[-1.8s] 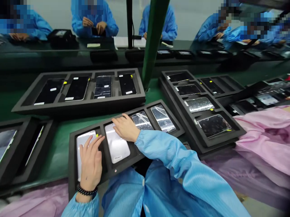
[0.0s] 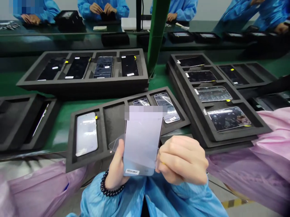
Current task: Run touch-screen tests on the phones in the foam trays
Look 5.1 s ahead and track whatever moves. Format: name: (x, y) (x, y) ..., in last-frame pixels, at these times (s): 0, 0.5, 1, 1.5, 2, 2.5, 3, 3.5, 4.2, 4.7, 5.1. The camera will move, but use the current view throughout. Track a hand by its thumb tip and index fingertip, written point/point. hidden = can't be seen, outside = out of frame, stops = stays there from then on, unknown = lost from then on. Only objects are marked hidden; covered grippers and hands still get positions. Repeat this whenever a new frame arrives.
smartphone: hidden (146, 136) (134, 139) (128, 136) (124, 139) (119, 142) (116, 143) (118, 140) (117, 137) (116, 141) (118, 143)
clear screen film with yellow tab: (142, 142) (142, 138) (92, 104) (89, 88) (89, 92) (56, 91) (58, 86) (68, 91) (72, 84) (71, 85) (69, 80)
right hand: (163, 164)/(158, 165) (132, 125)/(139, 135) (131, 100)/(113, 97) (108, 96)/(104, 79) (100, 109)/(97, 88) (112, 143)/(87, 95) (122, 136)/(79, 96) (119, 127)/(86, 93) (121, 132)/(88, 92) (120, 139)/(84, 95) (120, 135)/(86, 94)

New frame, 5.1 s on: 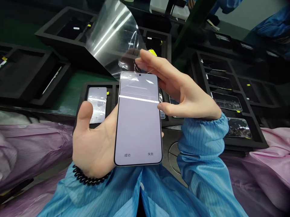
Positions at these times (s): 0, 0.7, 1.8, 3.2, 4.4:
smartphone: (139, 118) (144, 115) (132, 100) stops
smartphone: (97, 105) (97, 105) (97, 105) (147, 122) hidden
clear screen film with yellow tab: (116, 38) (133, 51) (132, 100) stops
clear screen film with yellow tab: (97, 105) (97, 105) (97, 105) (142, 124) (152, 128)
left hand: (91, 96)/(131, 91) (104, 94)/(139, 89) (107, 106)/(99, 97) (134, 107)/(164, 123) unknown
right hand: (154, 108)/(135, 57) (167, 78)/(146, 62) (177, 110)/(165, 115) (166, 104)/(168, 118) (162, 128)/(163, 133)

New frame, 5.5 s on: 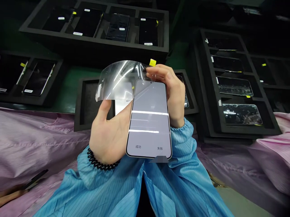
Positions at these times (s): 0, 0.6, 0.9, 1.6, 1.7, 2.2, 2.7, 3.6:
smartphone: (150, 119) (146, 114) (143, 110) (141, 110) (140, 111) (140, 111) (139, 112) hidden
clear screen film with yellow tab: (122, 80) (127, 73) (120, 72) (111, 58) (106, 52) (96, 59) (104, 59) (119, 59)
left hand: (109, 96)/(142, 90) (110, 92)/(143, 89) (105, 91)/(139, 86) (96, 90)/(137, 84) (97, 89)/(137, 84) (95, 89)/(136, 83) (95, 91)/(130, 83) unknown
right hand: (159, 74)/(142, 68) (147, 113)/(136, 69) (141, 113)/(133, 68) (146, 117)/(124, 67) (145, 118)/(123, 68) (139, 127)/(123, 67) (143, 89)/(125, 65) (152, 81)/(135, 58)

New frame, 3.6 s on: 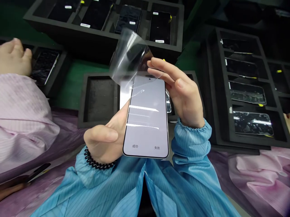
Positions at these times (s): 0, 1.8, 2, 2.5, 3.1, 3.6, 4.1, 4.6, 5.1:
smartphone: hidden (120, 109) (111, 103) (103, 101) stops
clear screen film with yellow tab: (130, 57) (117, 108) (109, 103) (104, 100) (89, 88) (101, 96) (102, 99) stops
right hand: (168, 86)/(149, 58) (181, 95)/(172, 94) (177, 94)/(168, 93) (120, 87)/(119, 88) (118, 90)/(115, 91) (119, 91)/(116, 91) (119, 91)/(116, 91) (147, 94)/(144, 91) (155, 97)/(153, 94)

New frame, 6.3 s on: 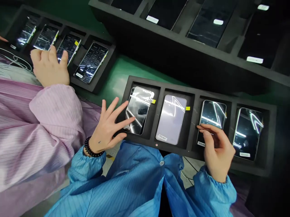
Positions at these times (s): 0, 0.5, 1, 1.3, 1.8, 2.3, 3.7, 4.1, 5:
left hand: (126, 131)/(135, 118) (150, 113)/(138, 84) (151, 110)/(145, 83) (153, 109)/(141, 79) (136, 115)/(126, 86) (120, 107)/(122, 86) (122, 123)/(126, 107) (123, 133)/(128, 117) (126, 138)/(132, 118)
right hand: (204, 130)/(201, 126) (203, 128)/(201, 126) (203, 128)/(201, 126) (204, 128)/(201, 126) (203, 128)/(201, 125) (203, 129)/(201, 125) (203, 135)/(199, 127) (168, 145)/(162, 133) (167, 143)/(161, 132)

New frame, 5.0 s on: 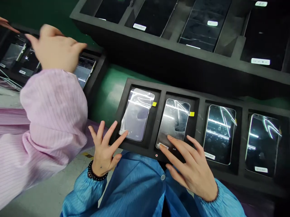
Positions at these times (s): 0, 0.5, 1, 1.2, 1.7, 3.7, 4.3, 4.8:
left hand: (121, 157)/(126, 132) (115, 159)/(125, 137) unknown
right hand: (168, 160)/(160, 146) (171, 158)/(162, 147) (170, 156)/(162, 150) (169, 154)/(160, 146) (168, 154)/(159, 146) (181, 159)/(171, 148) (205, 137)/(194, 122) (197, 137)/(184, 127)

